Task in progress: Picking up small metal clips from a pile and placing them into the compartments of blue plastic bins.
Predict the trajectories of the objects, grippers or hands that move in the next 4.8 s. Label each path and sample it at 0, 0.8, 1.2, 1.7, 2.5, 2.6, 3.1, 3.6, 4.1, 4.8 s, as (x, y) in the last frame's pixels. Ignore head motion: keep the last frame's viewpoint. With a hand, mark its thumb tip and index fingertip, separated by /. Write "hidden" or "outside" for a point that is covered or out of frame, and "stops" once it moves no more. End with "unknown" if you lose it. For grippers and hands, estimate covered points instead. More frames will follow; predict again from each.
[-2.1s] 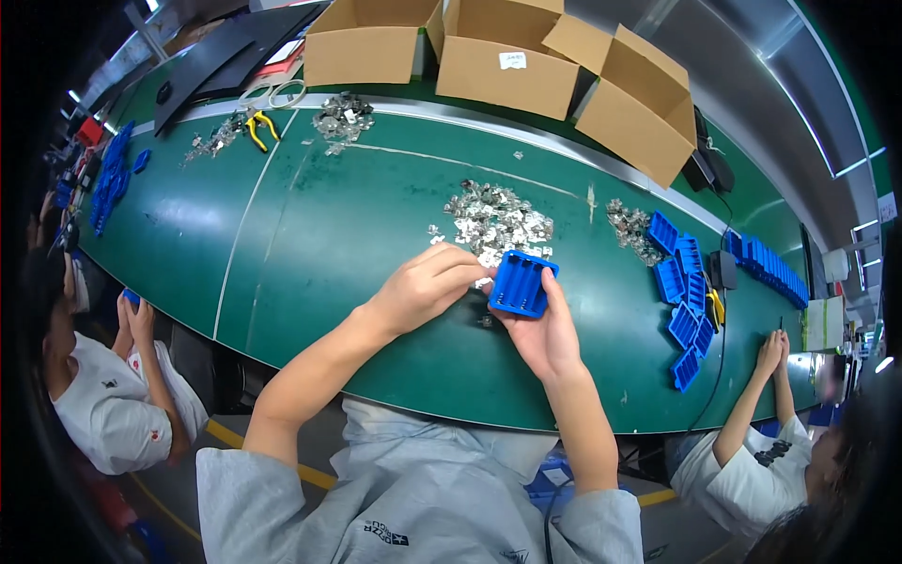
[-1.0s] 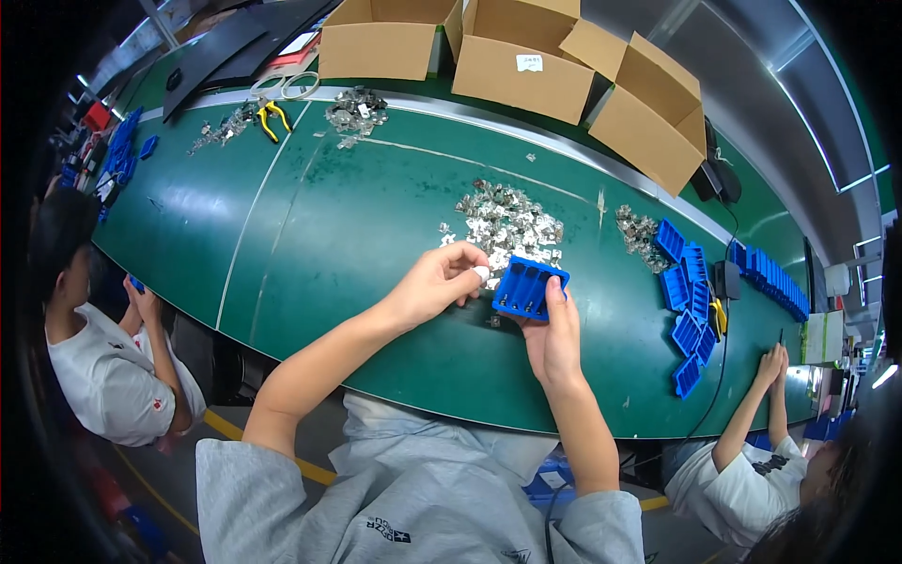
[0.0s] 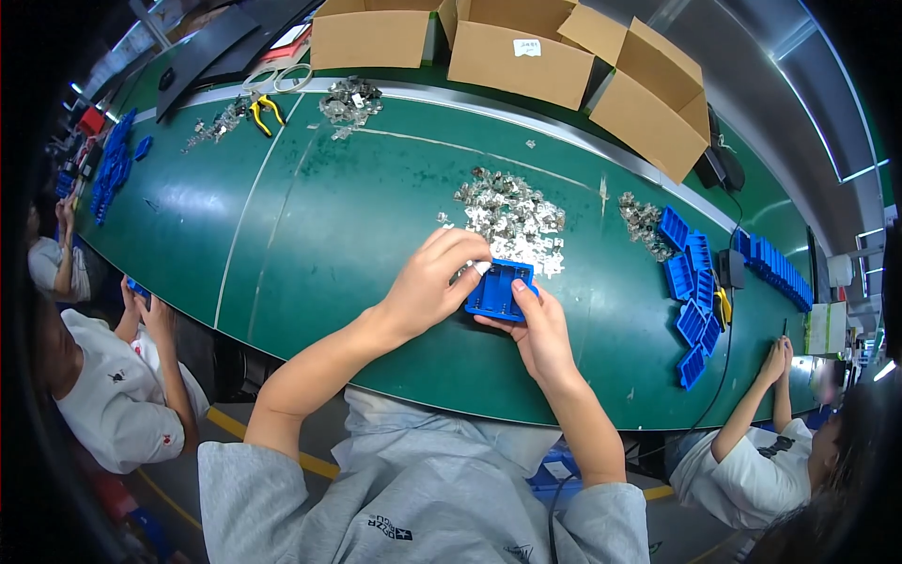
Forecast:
blue plastic compartment bin: (499, 290) (500, 302) (502, 305) (655, 273) (640, 255) (620, 249) (554, 264) (556, 271) stops
left hand: (477, 270)/(486, 256) (491, 289)/(497, 273) (493, 294)/(491, 283) (532, 227)/(538, 215) (610, 230)/(610, 223) (572, 226)/(573, 224) (504, 254)/(527, 246) (509, 264)/(528, 243) (512, 261)/(527, 240) (518, 262)/(521, 252)
right hand: (521, 279)/(499, 273) (508, 291)/(502, 281) (501, 293)/(504, 289) (688, 279)/(660, 251) (669, 257)/(644, 242) (646, 243)/(618, 231) (572, 248)/(547, 241) (572, 254)/(547, 249) (578, 254)/(547, 250) (585, 257)/(558, 247)

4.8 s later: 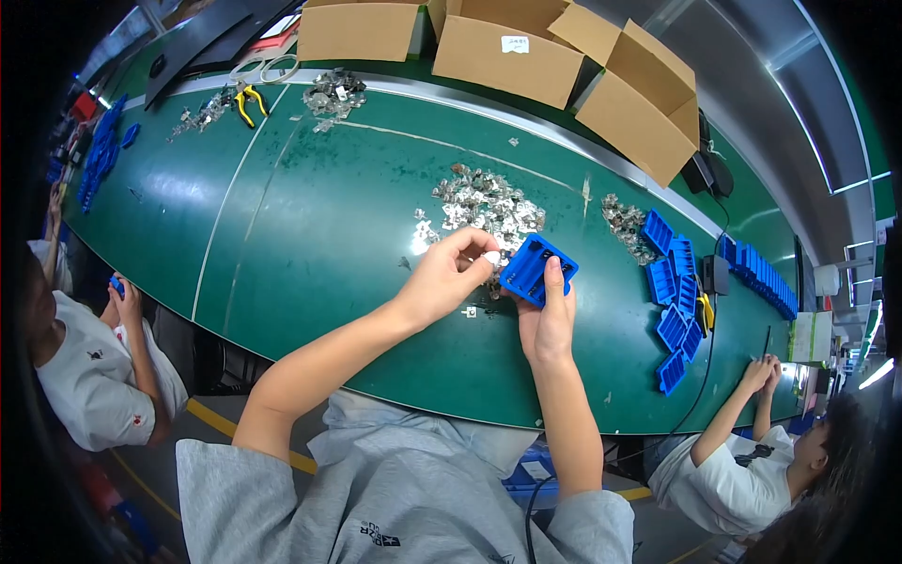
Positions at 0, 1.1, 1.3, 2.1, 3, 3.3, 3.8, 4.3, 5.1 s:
blue plastic compartment bin: (537, 271) (507, 298) (620, 257) (611, 251) (624, 254) (649, 269) (597, 244) (535, 263) (531, 275)
left hand: (494, 261)/(498, 251) (546, 167)/(553, 161) (487, 167)/(490, 161) (494, 178)/(504, 175) (530, 178)/(528, 172) (554, 306)/(540, 290) (429, 413)/(445, 405) (488, 259)/(499, 246) (494, 266)/(497, 255)
right hand: (563, 258)/(536, 247) (536, 276)/(493, 261) (644, 263)/(618, 237) (631, 255)/(607, 237) (641, 256)/(618, 238) (661, 274)/(649, 253) (617, 244)/(590, 232) (559, 251)/(528, 241) (554, 267)/(527, 255)

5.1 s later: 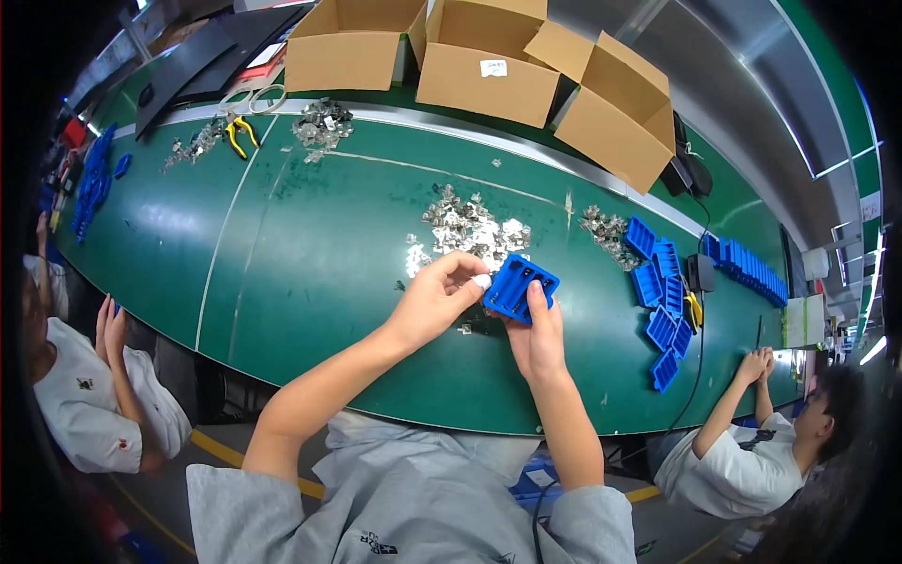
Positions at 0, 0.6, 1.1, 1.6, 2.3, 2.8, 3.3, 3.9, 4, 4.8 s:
blue plastic compartment bin: (520, 289) (501, 298) (497, 298) (456, 301) (452, 303) (462, 313) (446, 291) (459, 282) (462, 281) (466, 280)
left hand: (484, 283)/(487, 273) (464, 277)/(479, 266) (470, 275)/(482, 260) (450, 255)/(458, 260) (456, 260)/(462, 269) (460, 275)/(467, 279) (426, 260)/(435, 249) (432, 260)/(449, 258) (437, 259)/(452, 256) (433, 257)/(436, 251)
right hand: (541, 280)/(515, 271) (514, 283)/(496, 281) (512, 284)/(491, 281) (585, 341)/(580, 318) (780, 478)/(789, 484) (699, 373)/(714, 362) (454, 290)/(454, 276) (457, 299)/(470, 280) (460, 297)/(472, 277) (472, 289)/(479, 278)

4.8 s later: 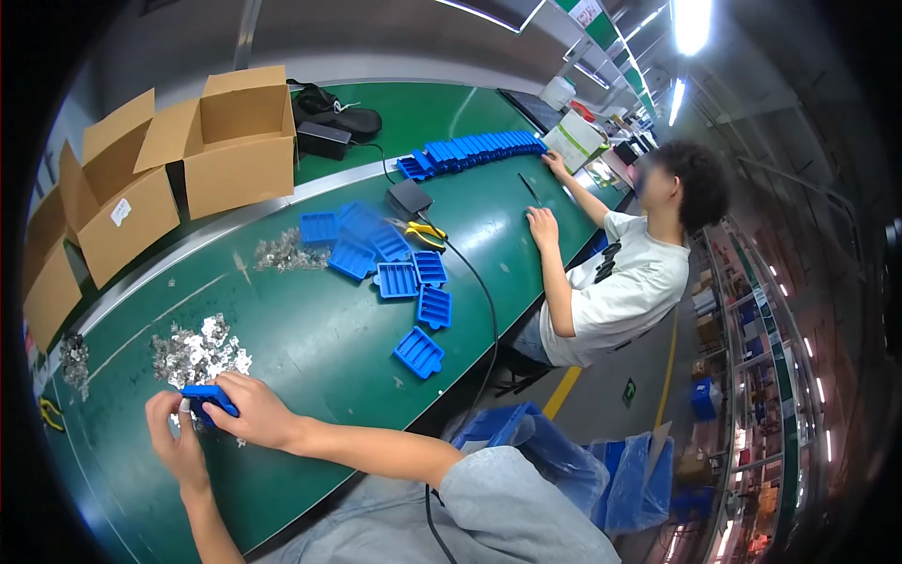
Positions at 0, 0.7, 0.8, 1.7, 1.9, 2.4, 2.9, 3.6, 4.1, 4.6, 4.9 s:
blue plastic compartment bin: (209, 402) (211, 393) (210, 399) (202, 412) (211, 406) (210, 423) (204, 410) (134, 488) (113, 519) stops
blue plastic compartment bin: (352, 258) (352, 258) (352, 258) (352, 258) (352, 258) (352, 258) (352, 258) (352, 258) (352, 257) (205, 400) (253, 383)
left hand: (180, 406)/(176, 400) (182, 405)/(179, 399) (182, 406)/(180, 401) (181, 407)/(182, 390) (204, 406)/(203, 382) (200, 430)/(206, 406) (196, 402)/(195, 385) (114, 476)/(112, 473) (122, 425)/(108, 411) (196, 391)/(204, 373) (230, 404)/(228, 395)
right hand: (212, 407)/(214, 392) (213, 396)/(217, 381) (211, 398)/(214, 383) (210, 419)/(204, 403) (224, 414)/(226, 388) (229, 439)/(223, 405) (212, 415)/(212, 390) (323, 286)/(329, 263) (365, 277)/(363, 267) (230, 387)/(227, 343) (249, 368)/(245, 359)

